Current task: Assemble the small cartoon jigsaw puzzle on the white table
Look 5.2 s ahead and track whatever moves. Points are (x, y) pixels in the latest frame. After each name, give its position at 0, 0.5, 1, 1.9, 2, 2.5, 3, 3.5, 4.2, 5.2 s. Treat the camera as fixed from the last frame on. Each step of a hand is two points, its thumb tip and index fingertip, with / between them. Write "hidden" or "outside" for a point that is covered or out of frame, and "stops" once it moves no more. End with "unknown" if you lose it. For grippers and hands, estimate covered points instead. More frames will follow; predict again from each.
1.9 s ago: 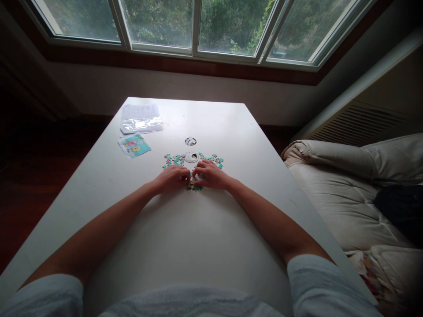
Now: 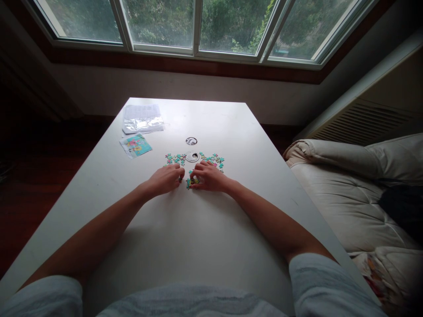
dark patterned jigsaw piece: hidden hidden hidden hidden hidden hidden hidden (217, 161) (218, 160) (192, 179)
left hand: (178, 180)/(182, 179) (180, 180)/(182, 180) (182, 180)/(184, 177) (187, 180)/(184, 182) (187, 180)/(185, 182) (185, 174)/(187, 175) (185, 174)/(190, 165) (186, 177)/(190, 164) (188, 180)/(193, 178) (184, 177)/(185, 174)
right hand: (192, 188)/(192, 180) (191, 187)/(192, 179) (191, 187)/(192, 180) (191, 186)/(192, 179) (191, 186)/(192, 179) (206, 163)/(205, 165) (220, 160)/(220, 161) (215, 163)/(216, 162) (217, 160)/(218, 161) (196, 180)/(192, 181)

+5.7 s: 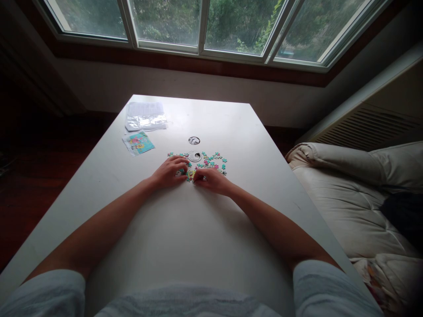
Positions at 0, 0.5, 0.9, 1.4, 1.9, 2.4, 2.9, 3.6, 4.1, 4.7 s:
partly assembled cartoon puzzle section: (192, 176) (192, 175) (192, 176) (192, 176) (194, 186) stops
dark patterned jigsaw piece: (194, 180) (194, 181) (193, 182) (192, 182) (193, 193) stops
left hand: (187, 177)/(188, 174) (187, 176)/(188, 173) (187, 176)/(188, 173) (187, 177)/(188, 174) (189, 180)/(190, 180) (194, 183)/(199, 176) (194, 183)/(199, 175) (193, 178)/(199, 176) (187, 172)/(191, 171) (184, 167)/(181, 154)
right hand: (198, 183)/(196, 183) (196, 182)/(197, 185) (196, 182)/(195, 185) (194, 183)/(193, 184) (215, 163)/(214, 163) (209, 165)/(203, 164) (207, 167)/(199, 164) (202, 170)/(196, 169) (220, 159)/(218, 158) (221, 169)/(224, 168)

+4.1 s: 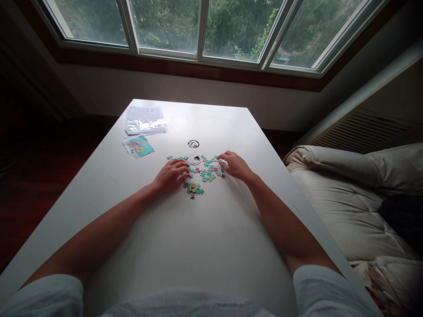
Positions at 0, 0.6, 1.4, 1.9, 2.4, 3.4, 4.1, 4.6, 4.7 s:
partly assembled cartoon puzzle section: (194, 189) (194, 189) (194, 189) (194, 189) (195, 188) (197, 178) stops
teal and dark jigsaw piece: hidden hidden hidden (221, 169) (222, 169) (207, 179) (198, 180) (196, 184) (196, 184)
left hand: (187, 175)/(190, 175) (183, 171)/(180, 157) (186, 172)/(184, 158) (186, 171)/(187, 160) (193, 187)/(196, 183) (190, 177)/(195, 177) (190, 177)/(192, 178) (192, 183)/(191, 182) (193, 184)/(191, 182)
right hand: (219, 163)/(217, 161) (220, 172)/(223, 171) (219, 161)/(216, 154) (223, 170)/(226, 170) (225, 171)/(221, 168) (210, 180)/(207, 180) (201, 181)/(198, 183) (198, 186)/(195, 186) (198, 186)/(195, 186)

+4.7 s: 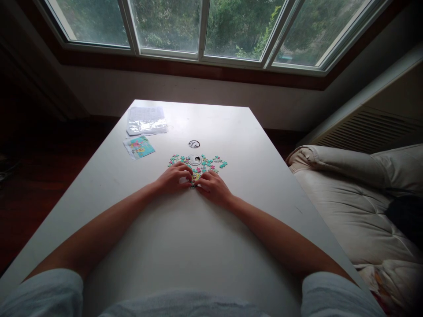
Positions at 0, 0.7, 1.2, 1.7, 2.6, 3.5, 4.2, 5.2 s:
partly assembled cartoon puzzle section: (196, 177) (197, 176) (197, 177) (197, 181) (198, 186) (207, 191) stops
teal patterned jigsaw piece: hidden hidden hidden hidden (208, 171) (202, 179) (201, 181) hidden
left hand: (192, 184)/(191, 183) (192, 183)/(192, 182) (193, 184)/(192, 182) (191, 184)/(193, 183) (191, 179)/(193, 177) (195, 195)/(201, 194) (195, 196)/(200, 194) (194, 190)/(197, 190)
right hand: (198, 187)/(195, 186) (197, 187)/(194, 185) (198, 187)/(193, 186) (204, 178)/(200, 177) (209, 174)/(207, 172) (207, 179)/(203, 179) (205, 181)/(203, 182) (220, 171)/(219, 172)

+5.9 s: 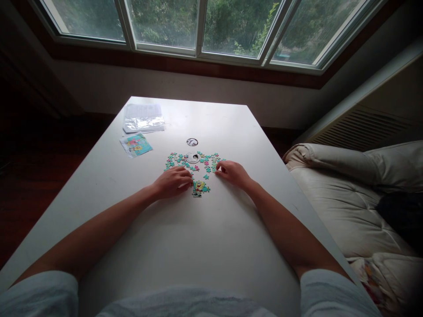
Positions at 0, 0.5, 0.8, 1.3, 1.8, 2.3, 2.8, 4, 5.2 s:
partly assembled cartoon puzzle section: (200, 188) (202, 188) (202, 188) (202, 190) (202, 190) (212, 195) stops
turquoise jigsaw piece: (215, 171) (215, 172) (214, 172) (210, 173) (207, 176) (207, 175) (206, 175) (203, 179) (202, 180)
left hand: (191, 184)/(193, 186) (192, 185)/(194, 186) (192, 185)/(195, 187) (191, 185)/(195, 187) (192, 187)/(196, 189) (199, 207)/(208, 199) (199, 206)/(211, 198) stops
right hand: (217, 172)/(219, 172) (216, 173)/(216, 172) (216, 174)/(217, 173) (213, 175)/(210, 175) (208, 175)/(205, 172) (209, 173)/(209, 172) (207, 176)/(206, 175) (204, 179)/(203, 179) (205, 179)/(202, 179)

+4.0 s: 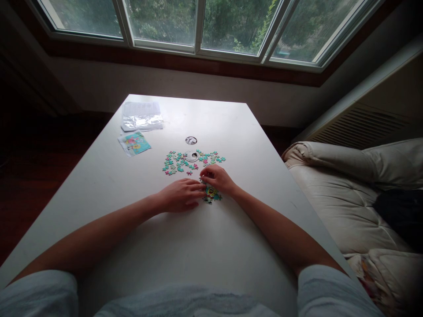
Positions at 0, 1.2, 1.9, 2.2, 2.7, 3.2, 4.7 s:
left hand: (197, 204)/(208, 198) (197, 202)/(209, 198) (196, 200)/(206, 197) (195, 197)/(205, 195) stops

